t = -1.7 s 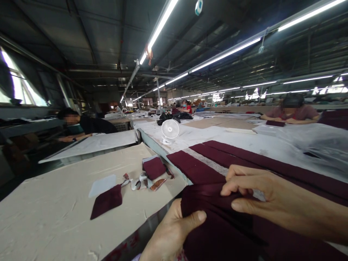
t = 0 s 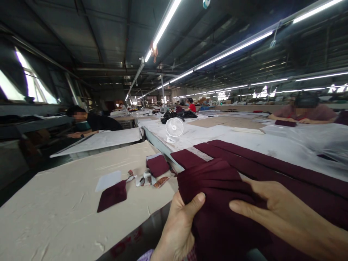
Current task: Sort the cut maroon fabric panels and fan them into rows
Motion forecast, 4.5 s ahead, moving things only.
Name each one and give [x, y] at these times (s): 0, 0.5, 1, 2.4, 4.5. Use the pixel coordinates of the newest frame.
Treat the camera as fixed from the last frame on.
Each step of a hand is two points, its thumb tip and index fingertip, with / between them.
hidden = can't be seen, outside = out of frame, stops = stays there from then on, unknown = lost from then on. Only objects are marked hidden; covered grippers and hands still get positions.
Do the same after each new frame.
stack of maroon fabric panels: [219, 209] [223, 212] [224, 221] [214, 216] [214, 209]
left hand: [207, 193]/[205, 182] [215, 199]/[209, 185] [217, 208]/[216, 191] [205, 202]/[204, 193] [205, 192]/[202, 182]

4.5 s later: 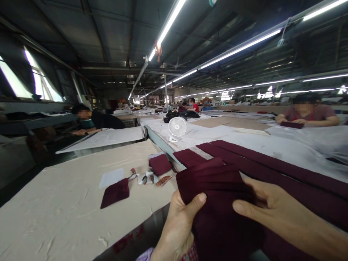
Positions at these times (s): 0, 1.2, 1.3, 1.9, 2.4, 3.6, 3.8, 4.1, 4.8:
stack of maroon fabric panels: [219, 210] [222, 224] [222, 224] [214, 221] [210, 222] [214, 230] [211, 231] [218, 229] [205, 211]
left hand: [209, 192]/[206, 182] [215, 212]/[216, 198] [214, 212]/[214, 199] [209, 204]/[213, 200] [205, 203]/[210, 200] [210, 218]/[216, 216] [211, 217]/[215, 202] [214, 215]/[215, 202] [195, 191]/[190, 183]

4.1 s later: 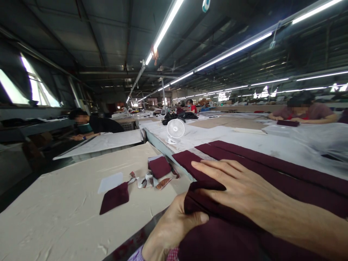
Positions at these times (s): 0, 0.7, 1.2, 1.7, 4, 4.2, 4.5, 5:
stack of maroon fabric panels: [217, 229] [204, 212] [211, 208] [218, 208] [215, 211] [217, 209] [217, 209] [214, 215]
left hand: [213, 215]/[213, 202] [194, 192]/[189, 184] [201, 187]/[196, 178] [200, 185]/[201, 177] [176, 174]/[199, 171] [181, 191]/[192, 178] [208, 198]/[203, 182] [202, 200]/[201, 188]
right hand: [216, 192]/[197, 193] [227, 215]/[222, 205] [216, 200]/[220, 206] [219, 190]/[215, 190] [223, 195]/[218, 200] [220, 189]/[208, 189] [216, 191]/[207, 188] [223, 171]/[214, 165]

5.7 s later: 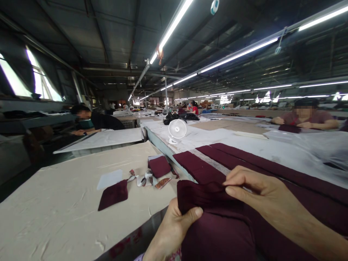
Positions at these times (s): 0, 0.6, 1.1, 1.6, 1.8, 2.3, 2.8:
stack of maroon fabric panels: [216, 223] [217, 223] [217, 226] [206, 216] [205, 210] [206, 214] [208, 205]
left hand: [206, 207]/[210, 195] [207, 213]/[211, 196] [209, 216]/[214, 205] [196, 196]/[194, 187] [194, 192]/[193, 186] [195, 193]/[194, 196] [200, 189]/[198, 183]
right hand: [224, 186]/[228, 193] [221, 189]/[215, 186] [225, 197]/[212, 200] [223, 203]/[218, 202] [216, 200]/[212, 191] [229, 191]/[216, 197] [214, 194]/[208, 190]

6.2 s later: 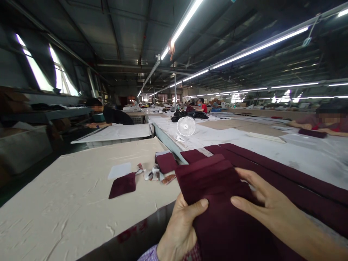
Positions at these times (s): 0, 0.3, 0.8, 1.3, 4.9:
stack of maroon fabric panels: [224, 210] [222, 214] [218, 211] [222, 211] [216, 207]
left hand: [212, 202]/[204, 178] [212, 204]/[204, 177] [209, 202]/[203, 188] [215, 203]/[209, 185] [208, 199]/[202, 184]

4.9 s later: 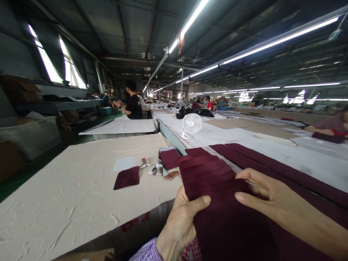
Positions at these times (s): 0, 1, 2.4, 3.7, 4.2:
left hand: [216, 200]/[210, 184] [214, 202]/[208, 187] [201, 191]/[208, 174] [219, 202]/[215, 185] [216, 200]/[212, 186]

